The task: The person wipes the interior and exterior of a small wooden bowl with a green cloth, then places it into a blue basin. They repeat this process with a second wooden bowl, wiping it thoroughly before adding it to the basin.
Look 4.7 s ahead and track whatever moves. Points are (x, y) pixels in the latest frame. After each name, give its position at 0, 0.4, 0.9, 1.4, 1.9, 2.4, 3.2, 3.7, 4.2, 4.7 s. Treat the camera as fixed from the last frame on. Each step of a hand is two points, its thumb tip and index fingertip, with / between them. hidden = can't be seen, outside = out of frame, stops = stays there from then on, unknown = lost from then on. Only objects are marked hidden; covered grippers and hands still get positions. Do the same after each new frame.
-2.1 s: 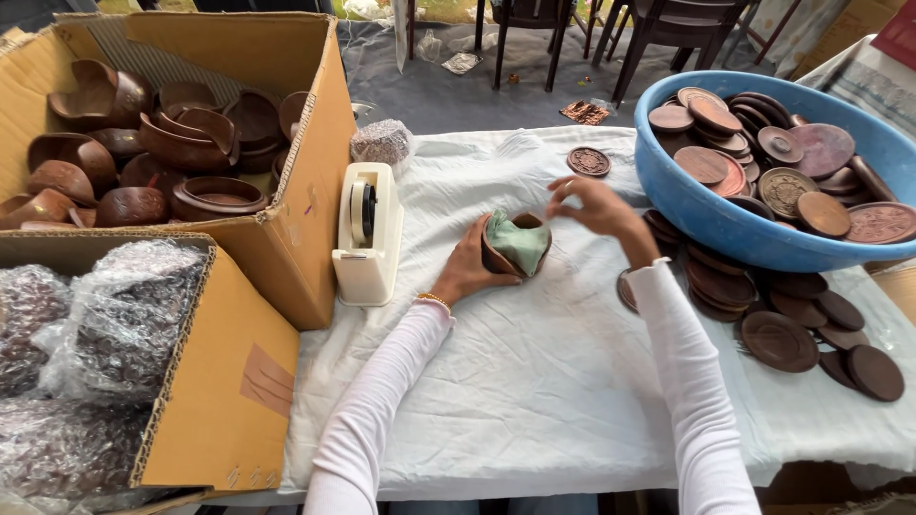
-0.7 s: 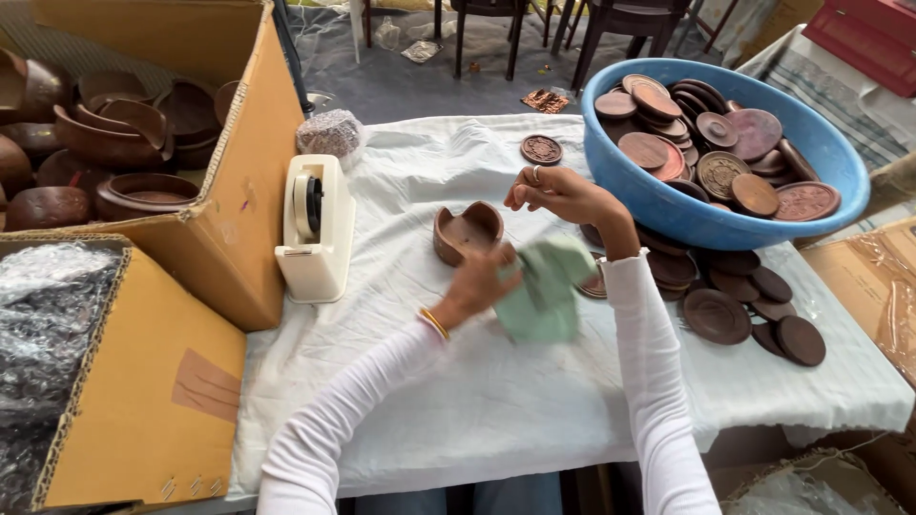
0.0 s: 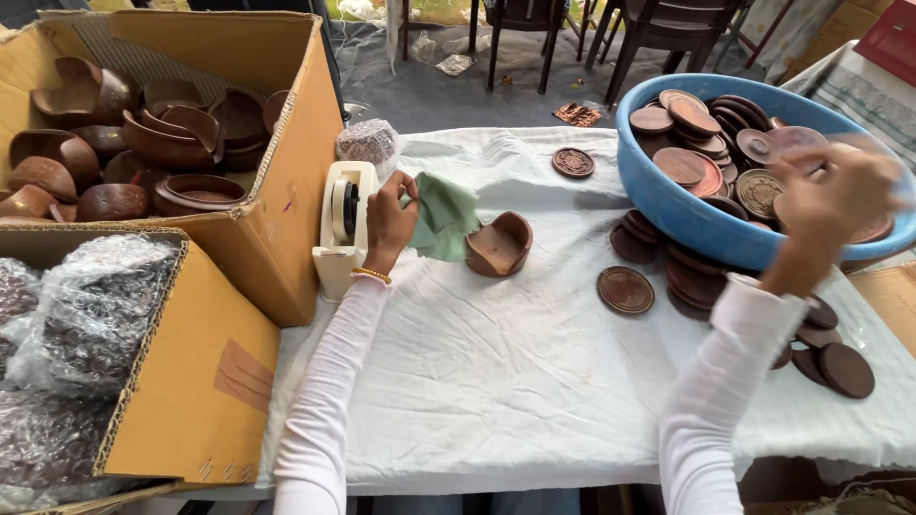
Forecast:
small notched wooden bowl: (498, 245) (498, 245) (498, 245) (498, 245) (498, 245) (498, 245) (498, 245) (485, 241) (473, 238) (476, 234)
green cloth: (441, 217) (447, 218) (452, 214) (456, 219) (460, 222) (480, 220) (484, 217) (501, 194) (486, 240) (477, 232)
left hand: (413, 198)/(410, 192) (419, 200)/(416, 192) (439, 194)/(424, 177) (443, 188)/(445, 183) (442, 194)/(451, 180) (460, 184)/(440, 163) (481, 218)/(473, 190) (499, 280)/(458, 205) (499, 272)/(467, 203) (495, 270)/(466, 198)
right hand: (754, 149)/(770, 144) (801, 143)/(860, 132) (469, 220)/(484, 185) (455, 207)/(459, 189) (472, 204)/(475, 193) (480, 200)/(496, 185) (479, 207)/(484, 172) (499, 202)/(501, 179) (497, 243)/(480, 229) (485, 236)/(475, 218)

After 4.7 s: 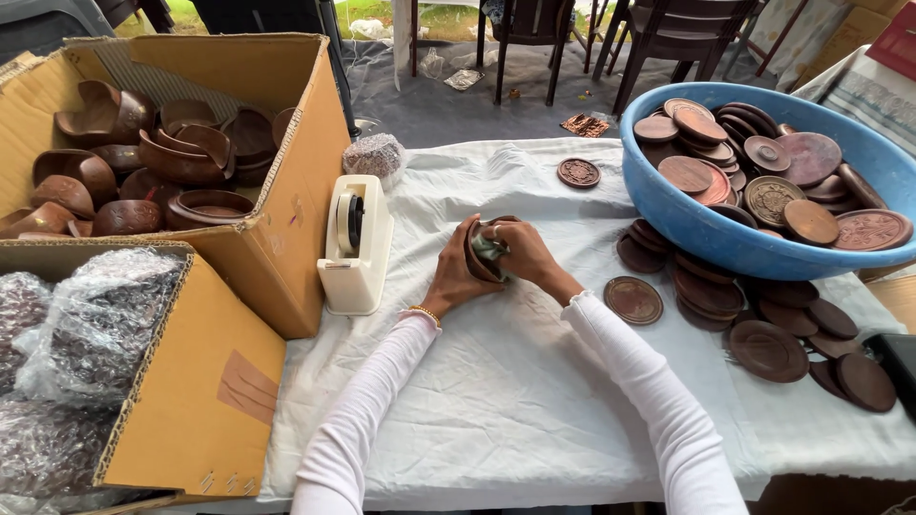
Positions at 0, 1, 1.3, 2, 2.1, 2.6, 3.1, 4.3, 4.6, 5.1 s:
green cloth: (488, 246) (491, 238) (489, 263) (480, 251) (483, 252) (478, 256) (484, 239) (499, 242) (517, 240) (486, 267)
left hand: (506, 284)/(477, 212) (502, 282)/(479, 214) (499, 281)/(478, 213) (494, 279)/(472, 209) (496, 282)/(475, 210) (503, 282)/(468, 208) (504, 291)/(477, 212) (461, 233)/(453, 204) (465, 239)/(450, 203) (465, 246)/(470, 220)
right hand: (496, 250)/(485, 232) (508, 239)/(502, 232) (498, 264)/(495, 253) (488, 258)/(476, 237) (481, 251)/(478, 235) (488, 265)/(477, 237) (480, 235)/(480, 226) (511, 255)/(490, 239) (505, 273)/(493, 259) (501, 279)/(491, 265)

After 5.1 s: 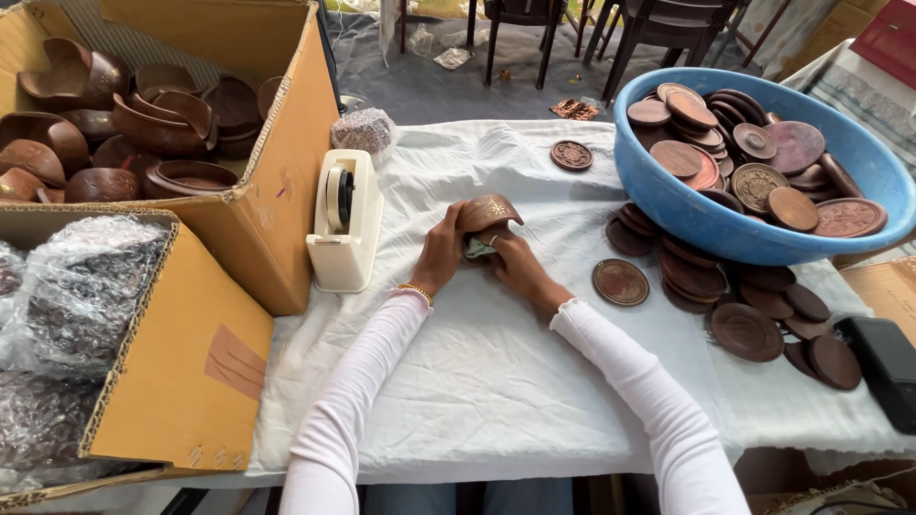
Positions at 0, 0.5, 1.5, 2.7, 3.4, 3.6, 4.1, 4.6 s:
small notched wooden bowl: (487, 223) (484, 216) (482, 219) (472, 211) (485, 213) stops
green cloth: (479, 248) (480, 240) (490, 245) (500, 235) (484, 245) stops
right hand: (495, 260)/(485, 245) (484, 252)/(488, 241) (503, 246)/(495, 241) (503, 232)/(496, 204) (491, 252)/(484, 241) (504, 247)/(498, 242) stops

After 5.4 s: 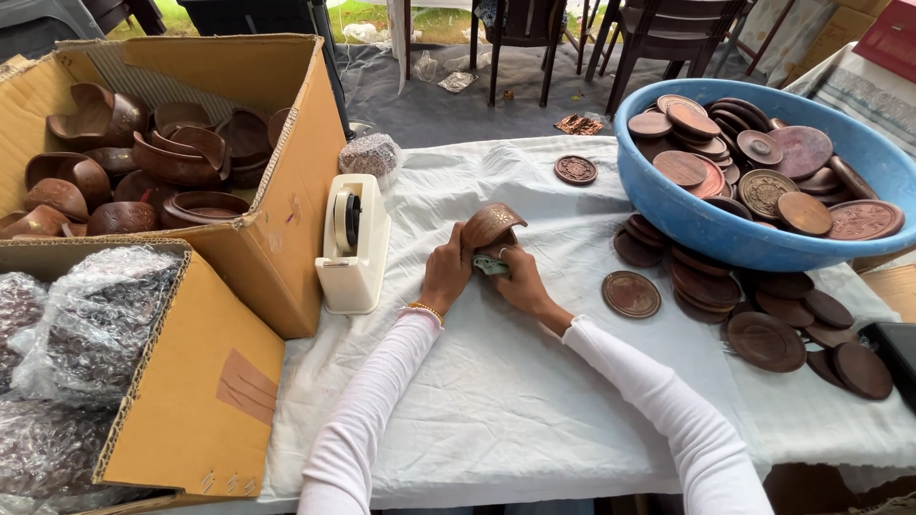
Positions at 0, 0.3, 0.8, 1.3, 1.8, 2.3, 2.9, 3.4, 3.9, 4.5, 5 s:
small notched wooden bowl: (490, 232) (490, 231) (475, 226) (482, 232) (477, 234) (475, 232) (464, 223) (479, 228) (476, 230) (495, 219) (485, 226)
green cloth: (488, 265) (495, 255) (491, 255) (504, 241) (515, 247) (511, 239) (483, 244) (465, 254) (474, 260) (501, 252) (496, 245)
left hand: (471, 238)/(467, 227) (473, 238)/(467, 225) (462, 231)/(457, 225) (465, 233)/(462, 225) (457, 231)/(454, 225) (459, 229)/(454, 226) (450, 225)/(447, 230) (457, 236)/(457, 225) (458, 232)/(459, 218) (486, 238)/(463, 203) (485, 236)/(458, 199)
right hand: (499, 275)/(484, 258) (512, 262)/(503, 254) (510, 273)/(486, 253) (528, 256)/(499, 239) (526, 253)/(511, 227) (525, 252)/(505, 223) (496, 274)/(485, 236) (489, 274)/(459, 244) (493, 274)/(477, 260) (502, 264)/(496, 239) (506, 261)/(488, 242)

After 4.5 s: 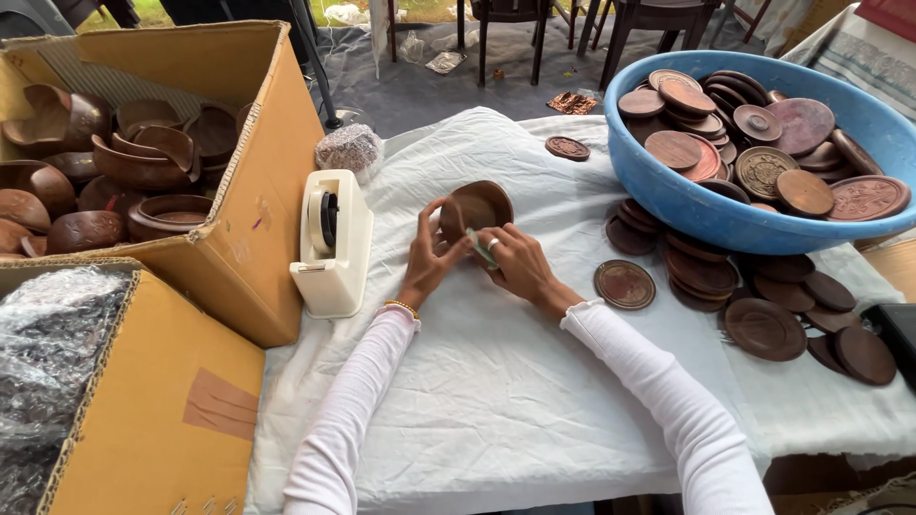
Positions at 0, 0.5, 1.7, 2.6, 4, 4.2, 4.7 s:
left hand: (466, 235)/(442, 198) (465, 233)/(436, 195) (449, 237)/(462, 201) (452, 241)/(464, 204) (446, 239)/(455, 200) stops
right hand: (484, 261)/(477, 235) (488, 258)/(469, 238) (494, 261)/(486, 251) (480, 272)/(469, 253) (500, 261)/(489, 254) (502, 253)/(488, 234) (494, 260)/(482, 234)

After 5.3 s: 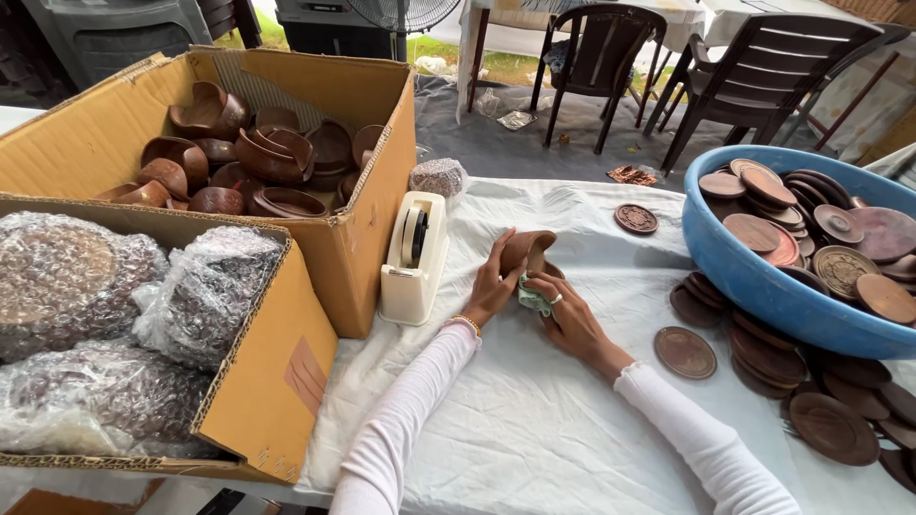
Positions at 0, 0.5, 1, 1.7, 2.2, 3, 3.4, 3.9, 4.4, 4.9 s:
small notched wooden bowl: (528, 256) (545, 262) (545, 265) (539, 261) (535, 259) (531, 258) (526, 264) (541, 265) (545, 270) (538, 251)
green cloth: (535, 296) (566, 274) (564, 285) (556, 294) (554, 295) (548, 294) (570, 276) (547, 287) (544, 276) (543, 260)
left hand: (524, 261)/(513, 227) (547, 290)/(525, 226) (548, 298)/(531, 231) (548, 304)/(532, 232) (544, 302)/(527, 231) (541, 299)/(525, 229) (529, 271)/(520, 224) (525, 268)/(527, 232) (545, 310)/(537, 233) (541, 294)/(524, 220)
right hand: (541, 312)/(529, 280) (563, 285)/(560, 262) (557, 290)/(546, 273) (551, 299)/(548, 271) (553, 301)/(549, 274) (551, 304)/(549, 271) (578, 284)/(577, 262) (548, 298)/(550, 277) (550, 296)/(548, 263) (556, 271)/(538, 261)

